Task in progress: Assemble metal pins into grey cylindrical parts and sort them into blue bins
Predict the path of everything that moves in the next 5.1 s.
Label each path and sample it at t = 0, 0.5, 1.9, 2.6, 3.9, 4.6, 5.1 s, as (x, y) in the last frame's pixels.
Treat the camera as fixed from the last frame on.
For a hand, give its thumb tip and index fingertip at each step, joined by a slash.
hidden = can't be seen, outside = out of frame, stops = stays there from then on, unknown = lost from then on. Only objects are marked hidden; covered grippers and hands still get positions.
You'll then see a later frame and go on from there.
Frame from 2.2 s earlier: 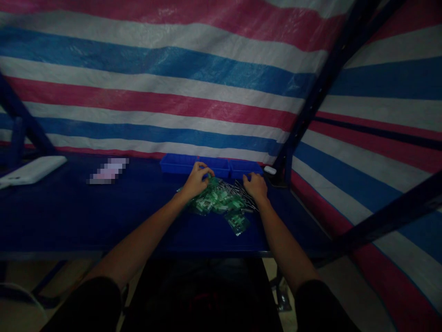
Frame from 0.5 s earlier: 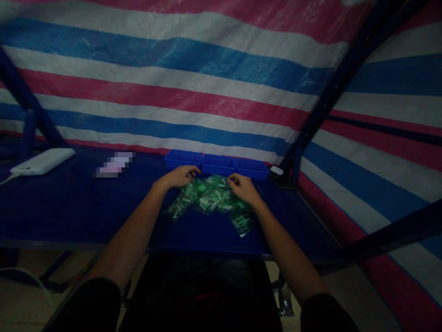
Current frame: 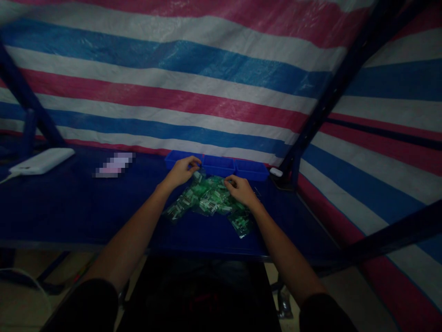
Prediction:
small green plastic parts bag: (198, 177) hidden hidden (166, 177) (166, 177) hidden hidden
left hand: (198, 169)/(201, 164) (232, 192)/(235, 194) (197, 166)/(192, 157) (210, 176)/(208, 176) (213, 170)/(214, 182) unknown
right hand: (223, 182)/(222, 183) (226, 175)/(224, 181) (227, 175)/(223, 174) (223, 174)/(218, 188) (223, 182)/(215, 177) (247, 177)/(241, 174) (226, 176)/(225, 187)

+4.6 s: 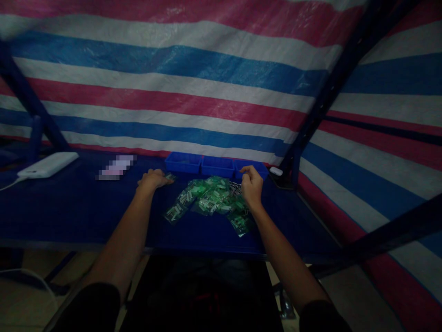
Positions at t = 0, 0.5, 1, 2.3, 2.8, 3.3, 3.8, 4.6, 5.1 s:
small green plastic parts bag: (173, 214) (173, 214) (173, 214) (173, 214) (192, 185) (223, 179) (223, 175) (198, 157) hidden
small green plastic parts bag: hidden hidden hidden hidden hidden hidden hidden (185, 196) (199, 180)
right hand: (246, 176)/(240, 173) (225, 175)/(224, 187) (226, 177)/(223, 175) (223, 181)/(219, 178) (217, 181)/(213, 184) (229, 176)/(228, 178) (228, 177)/(225, 177) (222, 181)/(217, 174) (225, 171)/(212, 185)

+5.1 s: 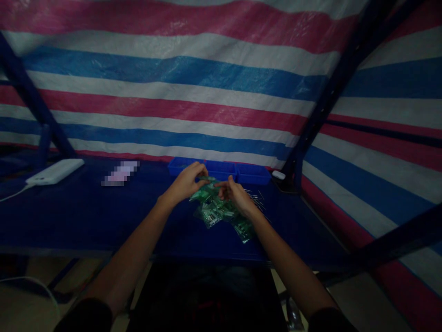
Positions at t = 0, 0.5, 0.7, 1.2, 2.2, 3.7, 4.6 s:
small green plastic parts bag: (202, 185) (220, 182) (219, 179) (225, 182) (177, 184) hidden hidden
left hand: (206, 182)/(207, 180) (216, 176)/(218, 183) (214, 172)/(214, 178) (220, 186)/(223, 183) (206, 215)/(209, 206) unknown
right hand: (228, 176)/(215, 189) (227, 182)/(222, 178) (227, 182)/(220, 177) (231, 176)/(224, 185) (222, 186)/(220, 181) (210, 207)/(210, 197) (228, 185)/(227, 182)

